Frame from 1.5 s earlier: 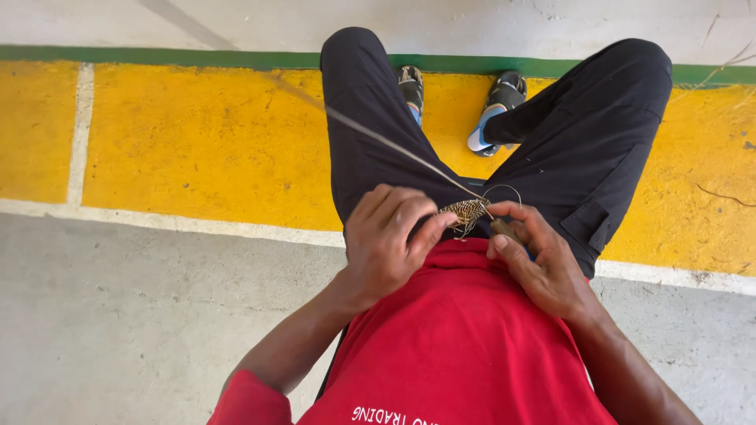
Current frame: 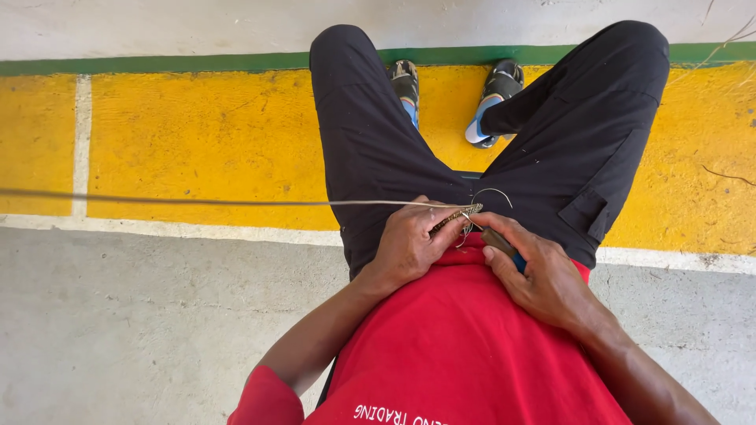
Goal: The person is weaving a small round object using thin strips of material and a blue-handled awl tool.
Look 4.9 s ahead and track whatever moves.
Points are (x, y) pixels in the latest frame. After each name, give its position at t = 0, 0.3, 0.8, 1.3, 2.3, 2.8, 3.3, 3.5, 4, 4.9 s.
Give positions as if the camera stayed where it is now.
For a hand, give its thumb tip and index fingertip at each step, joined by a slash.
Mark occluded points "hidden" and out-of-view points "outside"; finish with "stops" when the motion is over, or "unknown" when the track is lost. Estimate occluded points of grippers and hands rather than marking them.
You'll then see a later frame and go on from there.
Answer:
small round woven disc with trailing strips: (458, 216) (454, 214) (448, 216) (447, 212) (456, 216) (465, 212) (466, 215) (466, 210) (468, 214) (475, 212)
blue-handled awl: (501, 244) (506, 235) (480, 203) (487, 242) (493, 246) (501, 235) (503, 241) (501, 238) (500, 235) (509, 244)
left hand: (463, 223)/(465, 210) (457, 219)/(445, 207) (454, 223)/(438, 214) (448, 223)/(451, 211) (457, 225)/(461, 213) (466, 222)/(467, 208) (465, 232)/(471, 212) (464, 223)/(466, 211) (471, 226)/(470, 212) (475, 222)/(479, 210)
right hand: (483, 252)/(477, 217) (488, 246)/(486, 209) (459, 210)/(460, 203) (472, 251)/(468, 220) (478, 253)/(465, 215) (490, 236)/(481, 206) (486, 250)/(480, 215) (486, 246)/(477, 214) (488, 245)/(481, 217) (493, 247)/(487, 209)

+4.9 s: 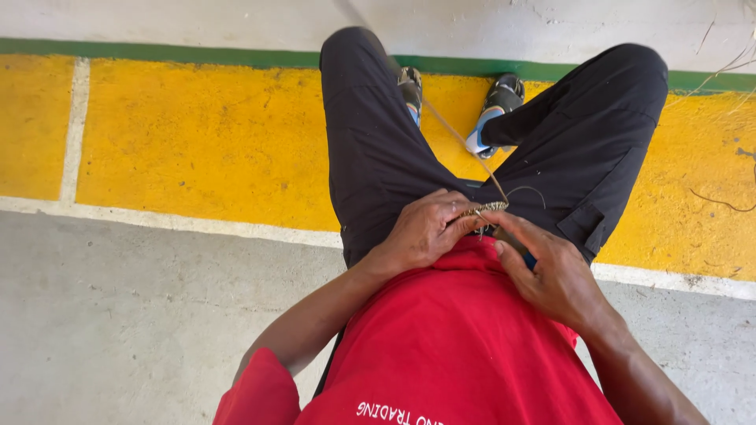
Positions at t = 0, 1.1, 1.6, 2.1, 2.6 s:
small round woven disc with trailing strips: (481, 213) (462, 191) (453, 208) (448, 246) (449, 244)
blue-handled awl: (513, 246) (517, 261) (515, 250) (537, 250) (538, 233)
left hand: (480, 222)/(484, 211) (455, 190)/(455, 201) (439, 208)/(436, 205) (433, 245)/(432, 238) (444, 240)/(409, 234)
right hand: (496, 248)/(492, 210) (516, 262)/(512, 247) (479, 204)/(480, 189) (471, 257)/(472, 244) (470, 252)/(474, 239)

